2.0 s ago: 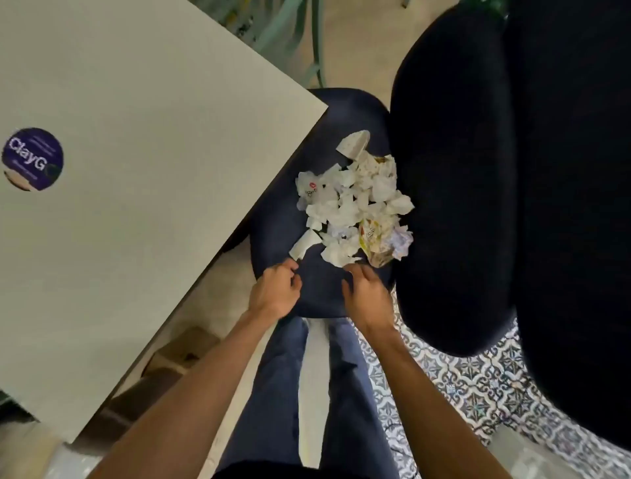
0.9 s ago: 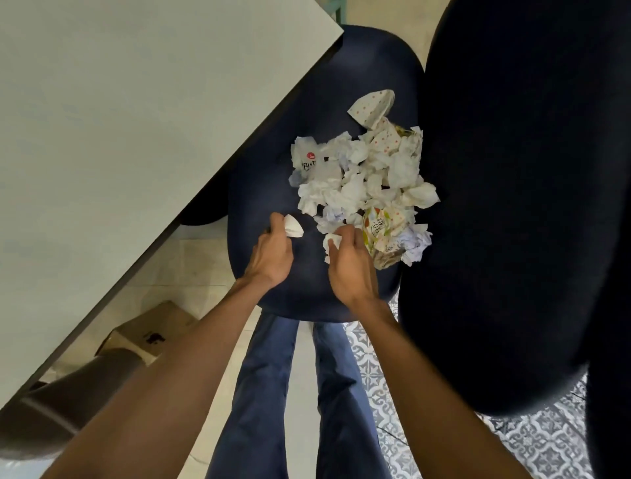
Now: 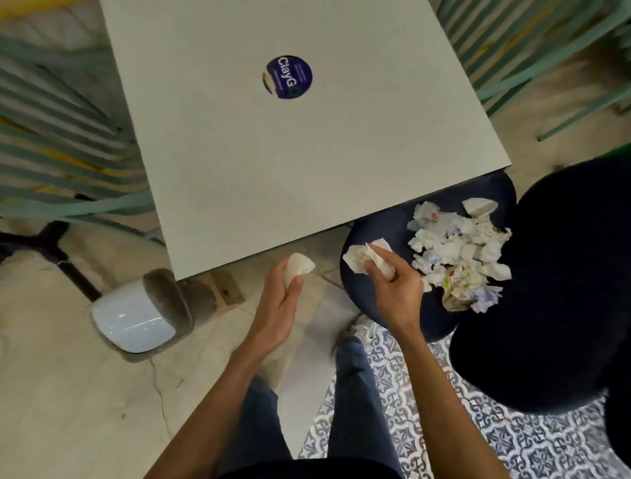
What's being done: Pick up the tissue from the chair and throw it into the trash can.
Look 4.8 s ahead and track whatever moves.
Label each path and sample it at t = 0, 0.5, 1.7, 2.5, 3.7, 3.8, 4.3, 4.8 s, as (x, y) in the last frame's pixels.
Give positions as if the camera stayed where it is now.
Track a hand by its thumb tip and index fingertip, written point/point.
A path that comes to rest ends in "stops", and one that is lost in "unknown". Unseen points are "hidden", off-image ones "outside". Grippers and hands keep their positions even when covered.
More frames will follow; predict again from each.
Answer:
folded white paper piece: (298, 266) (117, 341) hidden hidden hidden hidden hidden hidden
crumpled white tissue: (369, 257) (177, 330) (128, 336) (135, 327) hidden hidden hidden hidden
white trash can swing lid: (131, 316) (131, 316) (131, 316) (135, 298) (136, 322) stops
left hand: (299, 276)/(292, 260) (130, 348)/(121, 332) (110, 349)/(89, 349) (122, 356)/(105, 358) (282, 313)/(277, 291) (320, 308)/(318, 287) (394, 284)/(395, 272) (432, 264)/(435, 252)
right hand: (369, 262)/(374, 247) (180, 335)/(178, 324) (133, 337)/(127, 327) (147, 342)/(145, 313) (352, 312)/(357, 294) (384, 309)/(388, 293) (428, 300)/(429, 283) (416, 301)/(414, 291)

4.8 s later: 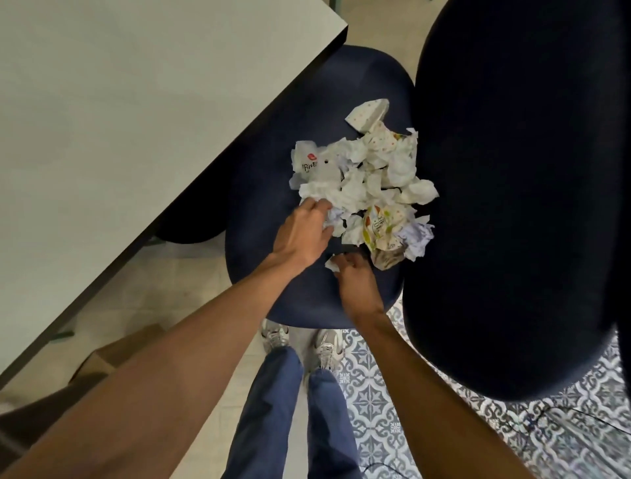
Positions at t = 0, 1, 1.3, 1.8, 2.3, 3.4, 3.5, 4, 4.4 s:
small bluish-white paper ball: (334, 218) (323, 230) (275, 270) (39, 456) outside hidden hidden hidden hidden
small white tissue: (333, 264) (361, 268) (315, 289) outside outside outside hidden hidden hidden
left hand: (331, 226)/(330, 208) (328, 250)/(325, 226) (266, 299)/(264, 283) outside outside outside outside outside (139, 458)/(131, 422)
right hand: (342, 277)/(336, 264) (362, 280)/(368, 263) (317, 306)/(318, 287) outside outside outside outside outside (236, 408)/(242, 376)

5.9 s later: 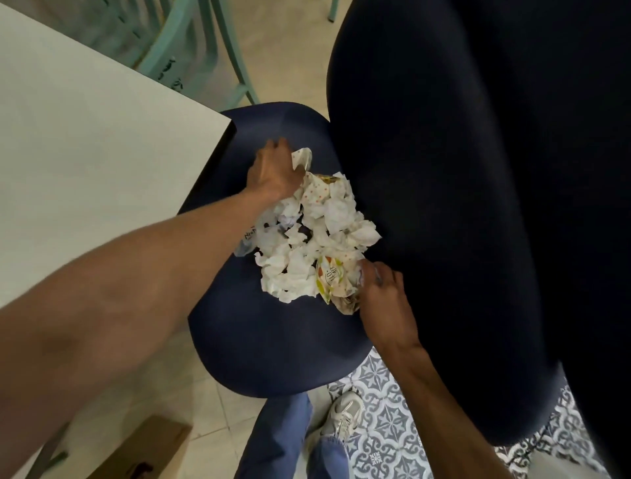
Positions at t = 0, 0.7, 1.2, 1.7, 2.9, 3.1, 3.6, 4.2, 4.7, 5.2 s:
red-dotted paper piece: (301, 159) (305, 172) (245, 369) outside outside outside outside hidden hidden hidden
crumpled lavender paper: (371, 271) (371, 268) (325, 426) outside outside outside hidden hidden hidden hidden
left hand: (301, 166)/(286, 153) (293, 173)/(289, 157) (217, 388)/(204, 382) outside outside outside outside outside outside outside
right hand: (374, 300)/(363, 265) (364, 271)/(379, 241) (309, 437)/(332, 391) outside outside outside outside outside outside outside

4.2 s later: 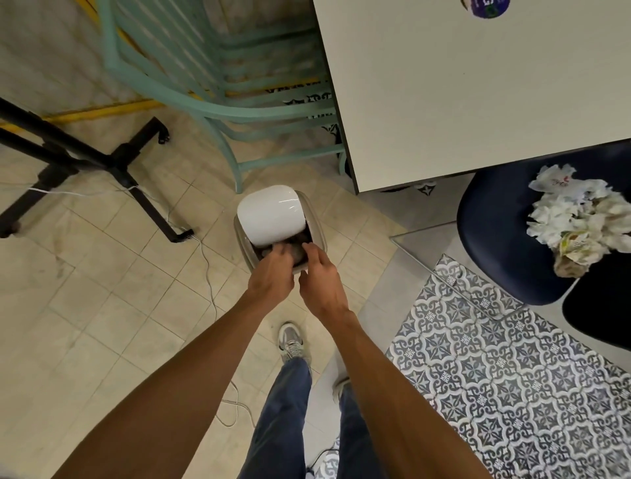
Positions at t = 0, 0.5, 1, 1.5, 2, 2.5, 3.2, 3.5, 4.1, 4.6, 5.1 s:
yellow-green printed wrapper: (578, 246) (578, 246) (578, 246) (578, 246) (578, 246) (577, 245) (567, 241) (590, 219) (558, 215) (394, 259) (291, 276)
red-dotted paper piece: hidden hidden hidden hidden hidden (617, 249) (620, 250) outside outside (511, 270) (344, 256)
white trash can swing lid: (271, 214) (278, 233) stops
left hand: (285, 273)/(289, 248) (329, 288)/(334, 266) (588, 305)/(586, 262) outside outside (613, 244)/(608, 232) (601, 244)/(596, 236) outside (623, 236)/(617, 234) (444, 291)/(437, 290) (313, 299)/(309, 304)
right hand: (312, 278)/(306, 247) (392, 298)/(401, 271) outside outside outside (611, 257)/(620, 254) (615, 259)/(622, 261) outside outside (526, 273)/(541, 259) (353, 261)/(362, 246)

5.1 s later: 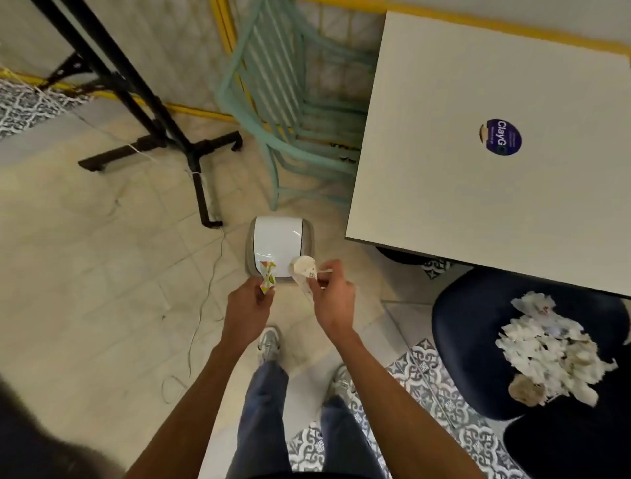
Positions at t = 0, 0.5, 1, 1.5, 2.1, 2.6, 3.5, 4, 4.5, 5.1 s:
yellow-green printed wrapper: (267, 276) (249, 263) (272, 254) (274, 255) hidden hidden hidden hidden hidden hidden
red-dotted paper piece: (305, 271) (270, 250) (282, 253) (280, 253) hidden hidden hidden hidden hidden hidden
crumpled brown napkin: (527, 390) (527, 390) (527, 390) (527, 390) (527, 390) (527, 390) (527, 390) (527, 390) (519, 390) (579, 392)
white trash can swing lid: (277, 244) (279, 228) (280, 229) (281, 236) (276, 240) (275, 247) stops
left hand: (269, 291)/(265, 293) (240, 270)/(237, 271) (268, 257)/(264, 258) (273, 262)/(269, 259) (262, 272)/(264, 257) (314, 311)/(318, 294) (533, 373)/(540, 369) (561, 369)/(564, 366) (537, 364)/(538, 362) (591, 382)/(582, 380)
right hand: (310, 278)/(321, 270) (283, 259)/(284, 255) (287, 256)/(292, 249) (288, 257)/(291, 252) (287, 266)/(288, 254) (366, 338)/(370, 324) (569, 435)/(572, 425) (566, 411)/(572, 404) (532, 402)/(527, 397) (573, 383)/(583, 382)

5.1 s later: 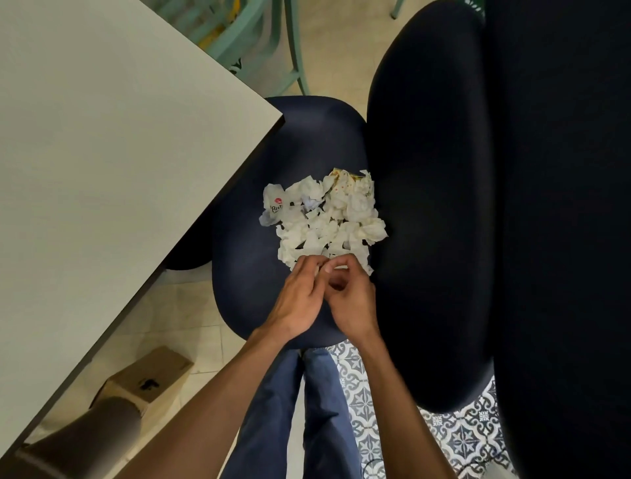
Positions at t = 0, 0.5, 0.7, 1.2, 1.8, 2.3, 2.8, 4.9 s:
crumpled brown napkin: (335, 279) (284, 254) (281, 258) (271, 270) (222, 383) outside outside hidden
white tissue wad: (374, 230) (364, 214) (354, 201) (361, 213) (265, 323) outside outside hidden
left hand: (326, 266)/(330, 261) (295, 245)/(297, 257) (288, 248)/(290, 263) (282, 259)/(278, 272) (234, 383)/(243, 381) outside outside outside
right hand: (323, 279)/(328, 268) (359, 221)/(368, 202) (350, 214)/(354, 189) (366, 223)/(361, 206) (266, 353)/(239, 372) outside outside outside

